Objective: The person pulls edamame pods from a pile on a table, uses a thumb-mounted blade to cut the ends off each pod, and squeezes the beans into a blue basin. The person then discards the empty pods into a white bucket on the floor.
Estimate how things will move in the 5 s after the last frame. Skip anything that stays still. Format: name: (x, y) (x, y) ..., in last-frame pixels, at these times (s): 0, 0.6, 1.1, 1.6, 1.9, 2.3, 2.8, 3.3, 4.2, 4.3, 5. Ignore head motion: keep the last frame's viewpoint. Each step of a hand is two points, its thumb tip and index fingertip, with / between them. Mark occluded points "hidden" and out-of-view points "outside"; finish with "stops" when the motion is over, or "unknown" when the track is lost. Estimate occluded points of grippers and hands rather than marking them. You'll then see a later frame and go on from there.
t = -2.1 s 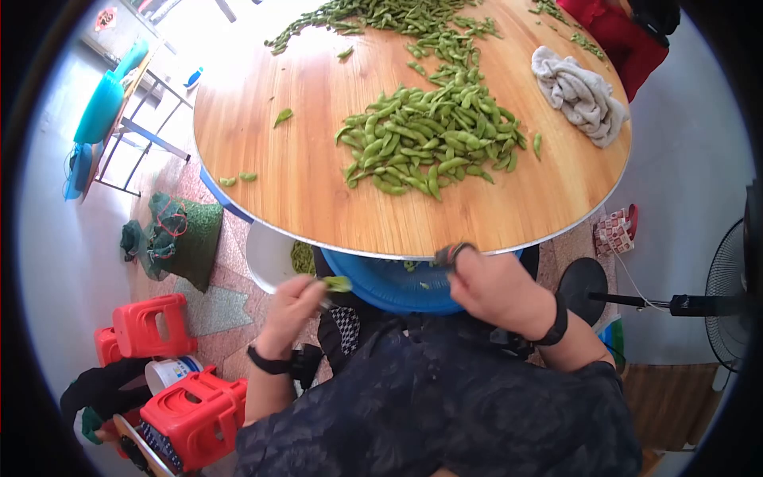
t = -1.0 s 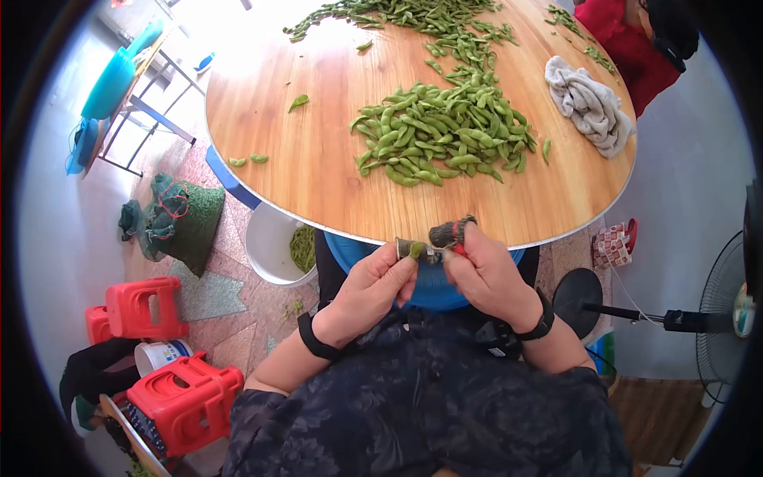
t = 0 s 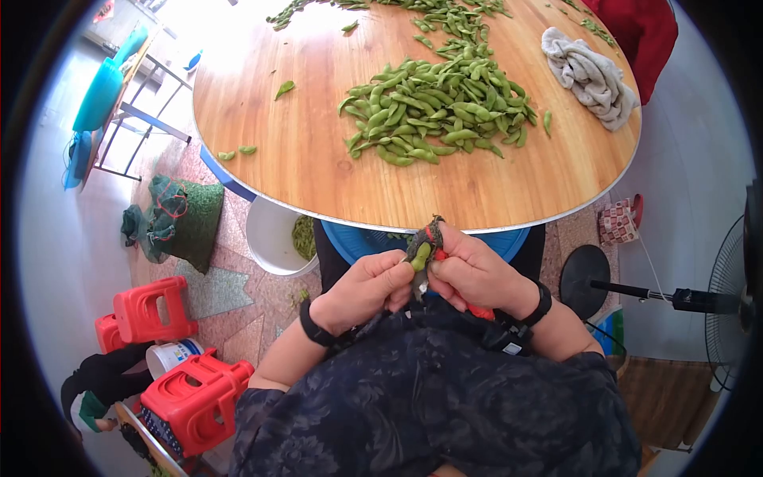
red-handled cutting tool: (463, 290) (451, 301) (427, 268) hidden hidden hidden hidden (482, 266) (460, 293) hidden hidden
green edamame pod: (421, 256) (407, 250) (409, 274) (370, 257) hidden hidden hidden hidden hidden hidden hidden
green edamame pod: hidden hidden hidden hidden hidden hidden (427, 218) (440, 232) (416, 242) (416, 246) (413, 271)
left hand: (410, 266)/(400, 285) (398, 256)/(389, 277) (407, 272)/(391, 294) (358, 254)/(349, 278) (271, 253)/(264, 248) (366, 244)/(387, 257) (416, 226)/(425, 246) (433, 246)/(418, 255) (408, 256)/(402, 278) (408, 258)/(399, 274) (403, 277)/(387, 291)
right hand: (437, 263)/(422, 262) (414, 255)/(411, 261) (419, 278)/(430, 263) (440, 268)/(437, 258) (455, 213)/(450, 204) (432, 185)/(424, 165) (474, 225)/(463, 196) (464, 242)/(453, 238) (427, 251)/(422, 251) (432, 250)/(433, 240) (442, 261)/(446, 252)

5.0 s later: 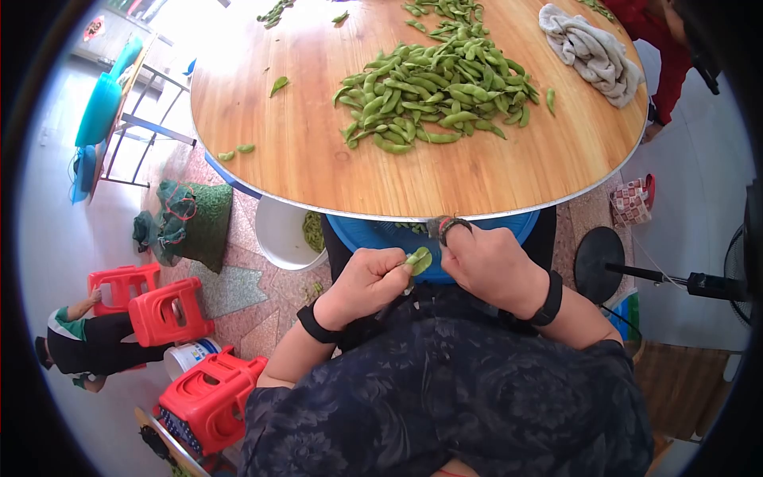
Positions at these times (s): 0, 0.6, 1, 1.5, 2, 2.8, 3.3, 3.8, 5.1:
red-handled cutting tool: hidden hidden hidden hidden hidden (476, 264) (476, 285) (458, 244) hidden
green edamame pod: (417, 261) (389, 262) hidden hidden hidden hidden hidden hidden hidden
green edamame pod: hidden hidden hidden (390, 194) (406, 199) (434, 238) (428, 240) (425, 248) (418, 243)
left hand: (407, 267)/(391, 283) (383, 275)/(369, 287) (282, 246)/(279, 239) (378, 200)/(405, 199) (402, 209)/(420, 210) (427, 249)/(416, 253) (425, 249)/(407, 257) (415, 246)/(411, 270) (415, 256)/(415, 267)
right hand: (446, 250)/(449, 240) (440, 253)/(445, 245) (423, 156)/(423, 146) (416, 218)/(422, 203) (453, 219)/(447, 207) (452, 245)/(439, 241) (436, 240)/(429, 249) (436, 250)/(447, 250) (435, 261)/(443, 256)

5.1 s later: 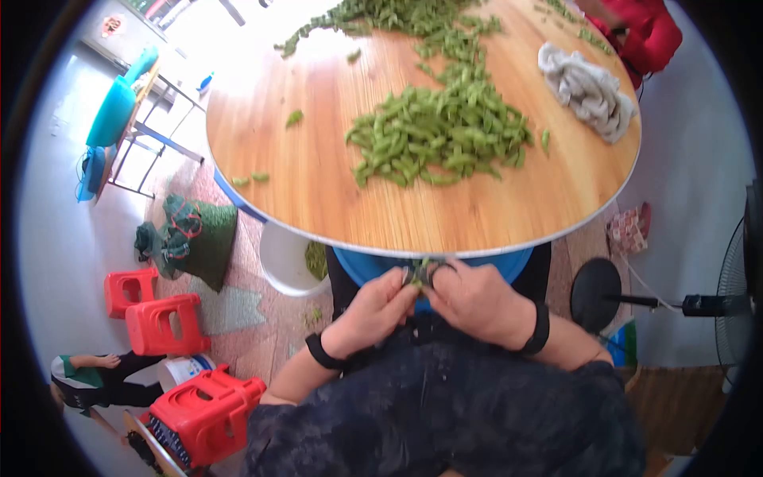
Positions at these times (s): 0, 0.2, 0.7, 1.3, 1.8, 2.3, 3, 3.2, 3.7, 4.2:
red-handled cutting tool: hidden hidden hidden hidden hidden (479, 257) (483, 292) (479, 294) (476, 309) (468, 309)
green edamame pod: (418, 275) (416, 292) (411, 287) hidden hidden hidden hidden hidden hidden hidden
green edamame pod: hidden hidden hidden hidden hidden (433, 229) (431, 262) (433, 266) (427, 275) (427, 273)
left hand: (416, 287)/(415, 298) (414, 295)/(411, 305) (404, 306)/(392, 310) (307, 274)/(309, 261) (400, 260)/(396, 233) (429, 246)/(435, 252) (425, 279)/(413, 280) (427, 282)/(412, 281) (414, 278)/(426, 293) (428, 286)/(410, 291)
right hand: (434, 292)/(442, 288) (428, 298)/(448, 292) (438, 293)/(446, 287) (405, 169)/(404, 163) (433, 169)/(436, 158) (446, 223)/(443, 208) (454, 270)/(452, 270) (451, 269)/(450, 271) (438, 273)/(427, 275) (436, 275)/(437, 278)

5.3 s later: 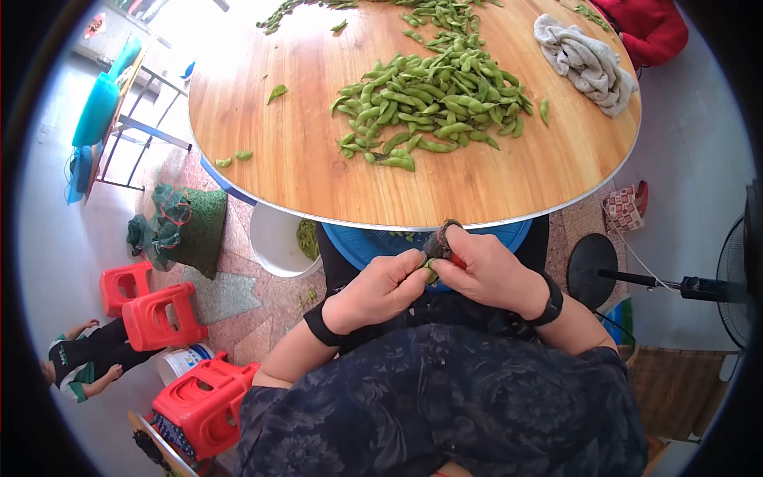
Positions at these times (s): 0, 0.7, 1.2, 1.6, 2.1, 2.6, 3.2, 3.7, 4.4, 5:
red-handled cutting tool: (458, 261) (472, 246) (471, 254) (471, 262) (470, 271) (475, 273) (466, 271) (447, 247) (467, 284) (460, 288)
green edamame pod: (429, 272) (440, 249) hidden hidden hidden hidden hidden hidden hidden hidden
green edamame pod: (398, 162) (398, 162) (395, 199) (392, 229) (423, 229) (429, 239) (407, 237) (419, 244) (419, 254) (418, 243)
left hand: (425, 274)/(414, 282) (418, 269)/(419, 260) (252, 253)/(230, 237) (360, 225)/(381, 234) (414, 239)/(417, 254) (422, 251)/(408, 259) (394, 241)/(400, 260) (414, 258)/(393, 269) (415, 268)/(393, 272) (423, 260)/(402, 258)
right hand: (438, 267)/(455, 259) (455, 245)/(466, 236) (409, 169)/(408, 158) (418, 227)/(406, 206) (444, 234)/(435, 236) (447, 245)/(441, 243) (458, 243)/(441, 228) (445, 254)/(440, 257) (441, 258)/(420, 251) (425, 241)/(420, 248)

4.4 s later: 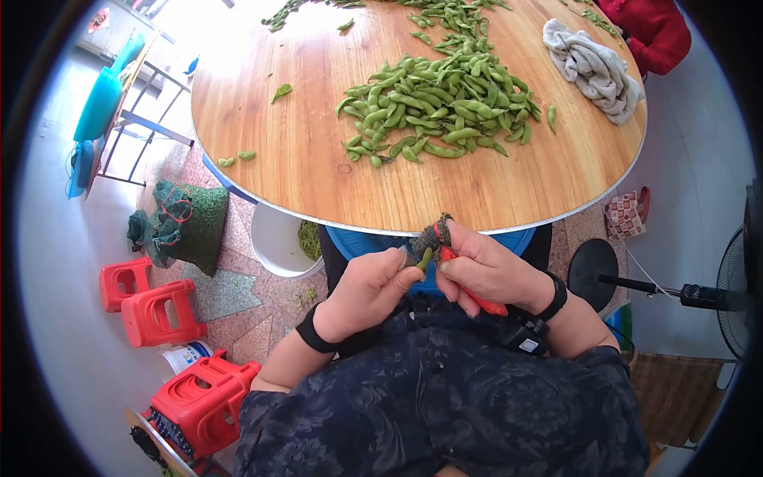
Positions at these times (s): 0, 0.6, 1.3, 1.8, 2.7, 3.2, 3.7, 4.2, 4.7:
red-handled cutting tool: (472, 292) (466, 297) hidden hidden hidden hidden (452, 160) (494, 175) (483, 201)
green edamame pod: (424, 260) (424, 249) (419, 272) (419, 276) (339, 251) hidden hidden hidden hidden
green edamame pod: hidden hidden hidden hidden hidden hidden hidden (447, 166) (426, 230)
left hand: (421, 275)/(398, 278) (428, 267)/(408, 264) (418, 282)/(408, 289) (412, 286)/(394, 292) (330, 266)/(323, 274) (310, 261)/(314, 250) (397, 171)/(404, 152) (249, 230)/(204, 197) (417, 240)/(413, 213)
right hand: (447, 265)/(426, 258) (432, 249)/(427, 256) (434, 267)/(448, 257) (451, 267)/(453, 258) (458, 259)/(464, 255) (374, 157)/(374, 145) (419, 166)/(417, 134) (468, 177)/(468, 148) (453, 245)/(429, 214)

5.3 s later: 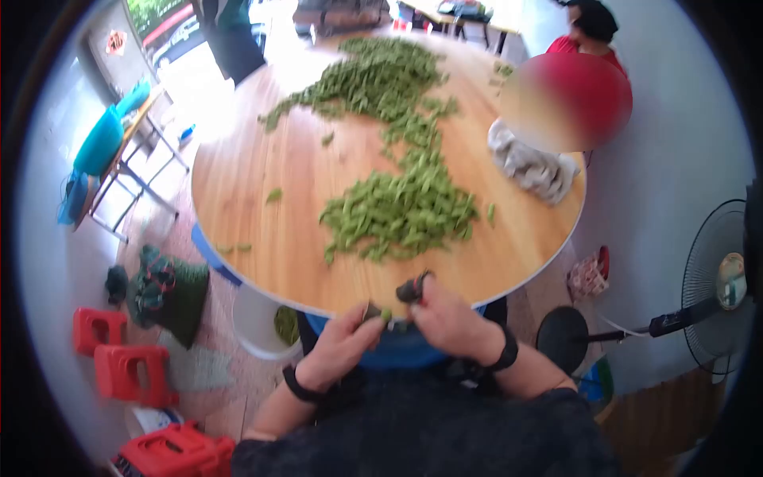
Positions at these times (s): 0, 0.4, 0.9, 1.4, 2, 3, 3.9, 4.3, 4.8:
red-handled cutting tool: (420, 312) (413, 328) (408, 347) (431, 352) hidden (420, 307) hidden hidden (427, 319)
green edamame pod: (385, 316) (391, 325) (393, 334) (395, 333) (370, 341) (372, 321) (379, 334) (383, 346) (305, 322)
left hand: (381, 322)/(385, 328) (385, 333)/(380, 337) (388, 340)/(378, 342) (394, 337)/(394, 341) (386, 343)/(382, 345) (371, 327)/(372, 339) (381, 344)/(372, 343) (372, 341)/(381, 349) (309, 335)/(312, 323)
right hand: (412, 309)/(409, 297) (409, 332)/(410, 329) (408, 333)/(401, 326) (406, 333)/(401, 329) (397, 346)/(400, 332) (413, 315)/(402, 303) (398, 337)/(394, 330) (392, 339)/(382, 333) (414, 324)/(407, 312)

